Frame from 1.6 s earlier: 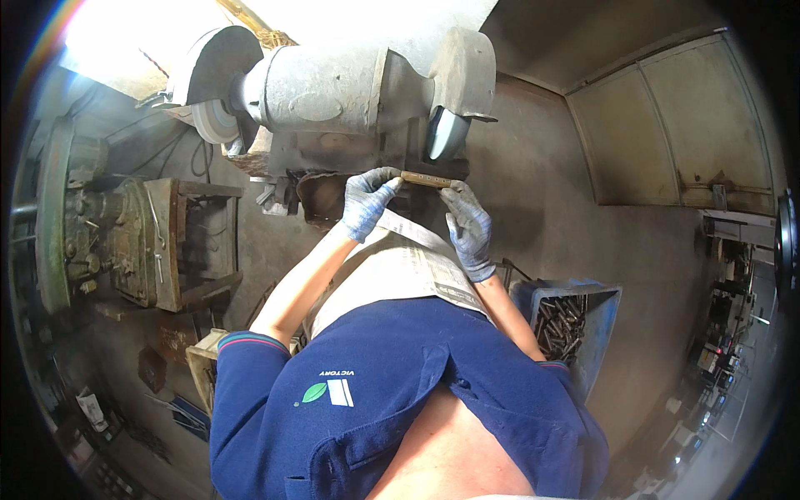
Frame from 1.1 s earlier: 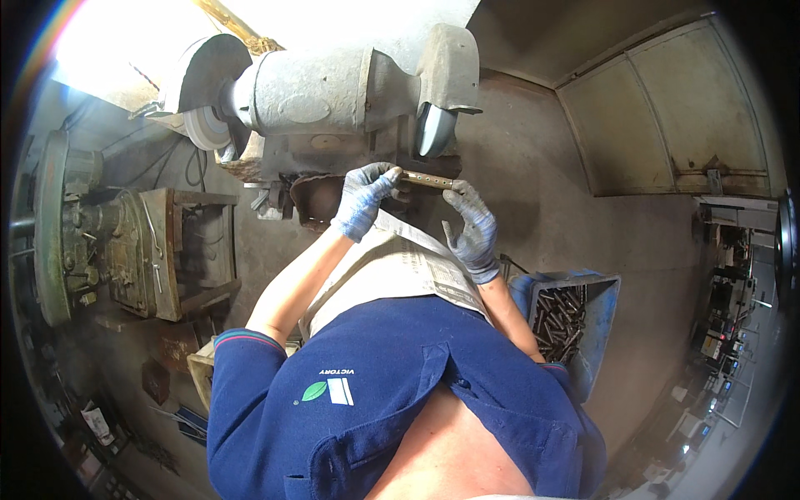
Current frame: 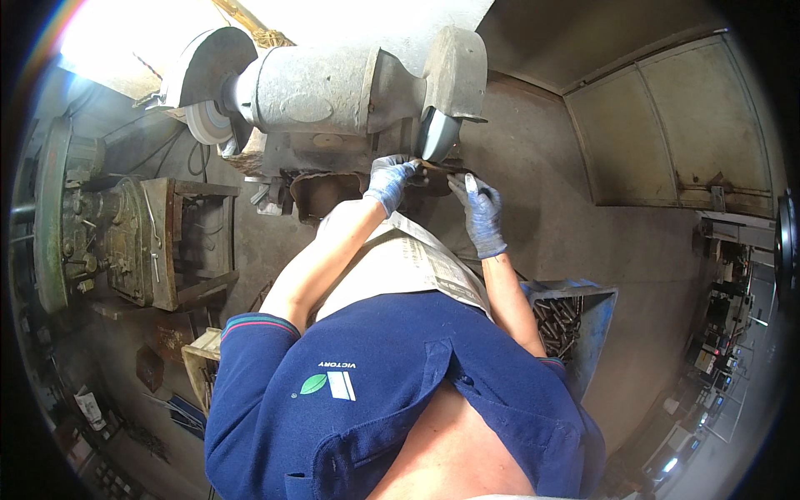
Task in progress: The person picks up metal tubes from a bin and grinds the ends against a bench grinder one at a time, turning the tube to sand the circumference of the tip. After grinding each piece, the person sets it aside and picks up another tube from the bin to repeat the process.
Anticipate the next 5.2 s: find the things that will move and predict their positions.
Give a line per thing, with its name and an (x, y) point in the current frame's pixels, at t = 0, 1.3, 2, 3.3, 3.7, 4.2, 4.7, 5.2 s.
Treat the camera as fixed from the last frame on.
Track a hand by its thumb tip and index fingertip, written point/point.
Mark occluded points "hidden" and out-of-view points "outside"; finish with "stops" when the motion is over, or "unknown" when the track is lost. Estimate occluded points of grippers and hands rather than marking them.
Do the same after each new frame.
metal tube with holes: (441, 167) (432, 182) (426, 180) (424, 166) (433, 166) (416, 163) (411, 173) (424, 187)
left hand: (418, 161)/(420, 161) (400, 180)/(405, 177) (431, 181)/(416, 173) (403, 159)/(406, 161) (411, 160)/(411, 164) (395, 156)/(397, 157) (384, 172)/(388, 170) (394, 170)/(398, 175)
right hand: (471, 179)/(459, 177) (447, 224)/(454, 197) (434, 229)/(445, 199) (450, 178)/(441, 174) (457, 178)/(447, 176) (445, 172)/(433, 174) (437, 202)/(431, 186) (432, 234)/(442, 201)

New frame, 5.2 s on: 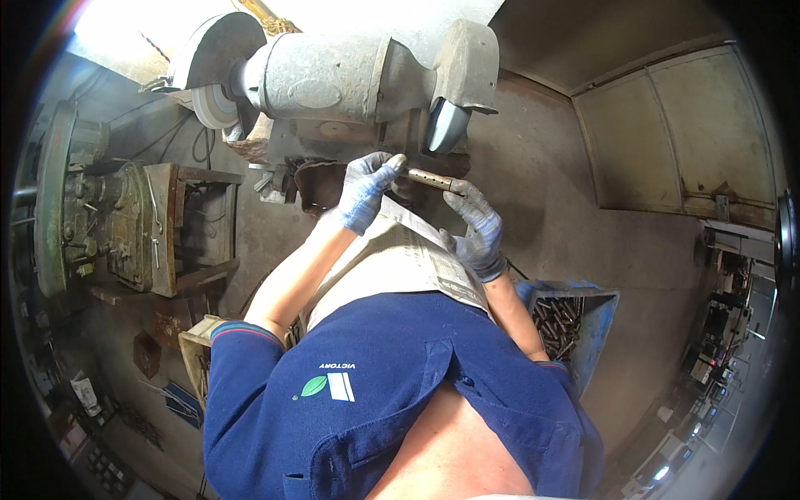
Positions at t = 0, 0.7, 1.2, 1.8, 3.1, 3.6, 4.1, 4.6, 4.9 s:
metal tube with holes: (430, 179) (439, 164) (423, 155) (442, 160) (508, 261) hidden hidden hidden hidden
left hand: (401, 161)/(405, 166) (417, 162)/(419, 162) (403, 149)/(407, 150) (418, 152)/(421, 156) (426, 238)/(423, 241) (397, 284)/(394, 280) (280, 321)/(281, 314) (197, 391)/(194, 389) (207, 388)/(201, 383)
right hand: (437, 227)/(448, 194) (463, 187)/(460, 174) (443, 178)/(440, 169) (457, 179)/(453, 172) (493, 299)/(519, 281) (528, 296)/(532, 289) (402, 270)/(395, 265) (378, 267)/(373, 259) (361, 269)/(358, 260)

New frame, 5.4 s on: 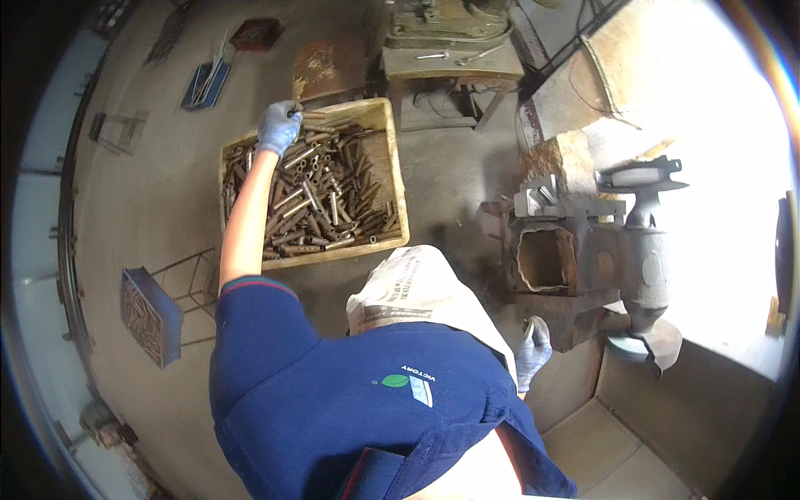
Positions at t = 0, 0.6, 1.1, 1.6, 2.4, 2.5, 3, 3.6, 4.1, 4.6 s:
metal tube with holes: (298, 111) (562, 307) (572, 358) (581, 350) (595, 342) (594, 343) (593, 337) (591, 331) (591, 327) (600, 328)
left hand: (301, 114)/(304, 110) (559, 284)/(553, 283) (572, 335)/(570, 333) (581, 332)/(582, 330) (595, 330)/(595, 330) (595, 330)/(595, 330) (595, 326)/(595, 326) (593, 319)/(593, 320) (595, 314)/(592, 316) (595, 308)/(595, 308)
right hand: (529, 325)/(531, 319) (542, 339)/(564, 330) (559, 377)/(570, 374) (569, 369)/(578, 365) (585, 360)/(590, 357) (585, 361)/(589, 357) (584, 355)/(586, 350) (584, 350)/(585, 344) (584, 347)/(584, 340) (585, 347)/(600, 346)

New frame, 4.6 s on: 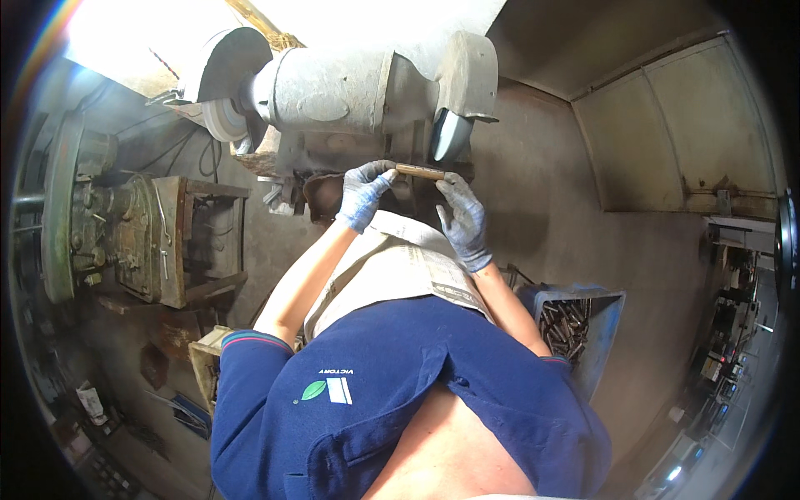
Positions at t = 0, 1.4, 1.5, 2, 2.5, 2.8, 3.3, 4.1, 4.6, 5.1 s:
metal tube with holes: (420, 171) (429, 163) (424, 162) (428, 184) (442, 175) (449, 171) (421, 162) (423, 161) (449, 207) (536, 308)
left hand: (393, 172)/(396, 168) (410, 158)/(414, 160) (405, 157)/(408, 159) (402, 167)/(405, 172) (419, 173)/(422, 172) (431, 166)/(434, 167) (403, 160)/(406, 160) (405, 157)/(407, 159) (423, 199)/(427, 191) (411, 262)/(413, 261)
right hand: (436, 205)/(440, 183) (447, 185)/(447, 177) (441, 183)/(441, 175) (437, 226)/(445, 198) (456, 205)/(459, 188) (465, 193)/(466, 182) (437, 184)/(439, 173) (442, 179)/(439, 169) (444, 258)/(463, 229) (534, 332)/(541, 323)

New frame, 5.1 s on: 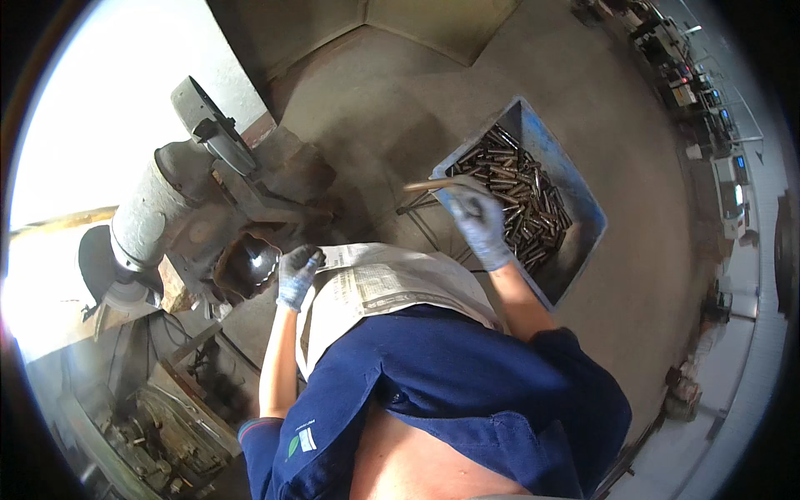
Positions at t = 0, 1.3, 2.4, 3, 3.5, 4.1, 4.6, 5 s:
metal tube with holes: hidden (336, 477) (244, 320) (288, 290) (266, 242) (257, 188) (272, 168) (264, 175)
left hand: (318, 256)/(320, 253) (343, 477)/(337, 480) (237, 329)/(232, 306) (279, 289)/(271, 267) (257, 236)/(253, 221) (247, 208)/(246, 204) (261, 182)/(263, 178) (252, 186)/(254, 182)
right hand: (450, 204)/(450, 192) (303, 292)/(294, 289) (294, 374)/(268, 363) (300, 313)/(292, 299) (279, 244)/(272, 240) (284, 189)/(272, 181) (295, 166)/(288, 163) (290, 170)/(283, 168)

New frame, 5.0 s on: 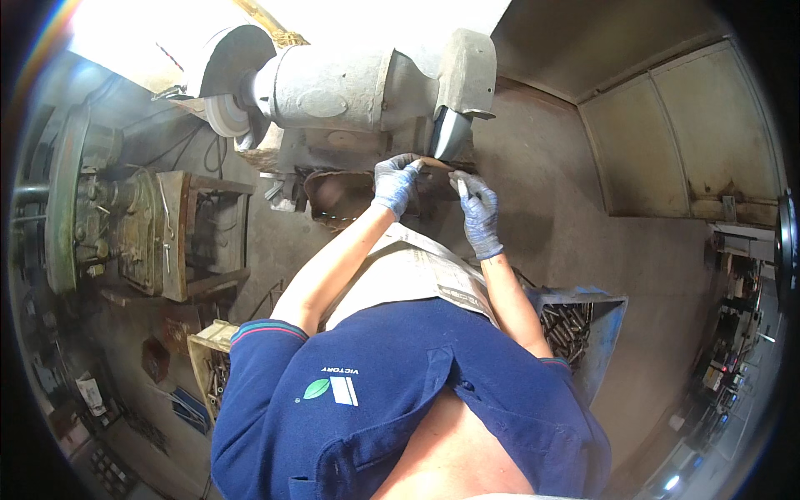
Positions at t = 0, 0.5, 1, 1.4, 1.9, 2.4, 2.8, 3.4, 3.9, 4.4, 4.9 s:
metal tube with holes: (438, 164) (456, 170) (423, 160) (422, 173) (433, 187) (443, 188) (441, 181) (458, 170) (422, 160) (454, 169) (421, 159)
left hand: (422, 161)/(426, 160) (433, 163)/(437, 164) (407, 156)/(409, 158) (397, 174)/(399, 169) (399, 187)/(406, 178) (415, 176)/(416, 181) (415, 178)/(417, 174) (435, 164)/(438, 164) (402, 157)/(405, 157) (431, 160)/(434, 162) (402, 155)/(405, 155)
right hand: (459, 183)/(455, 175) (470, 183)/(465, 180) (444, 177)/(440, 170) (445, 201)/(440, 184) (445, 240)/(457, 206) (454, 238)/(462, 207) (462, 212)/(463, 195) (478, 188)/(472, 180) (445, 180)/(440, 173) (469, 182)/(464, 180) (443, 175)/(437, 169)

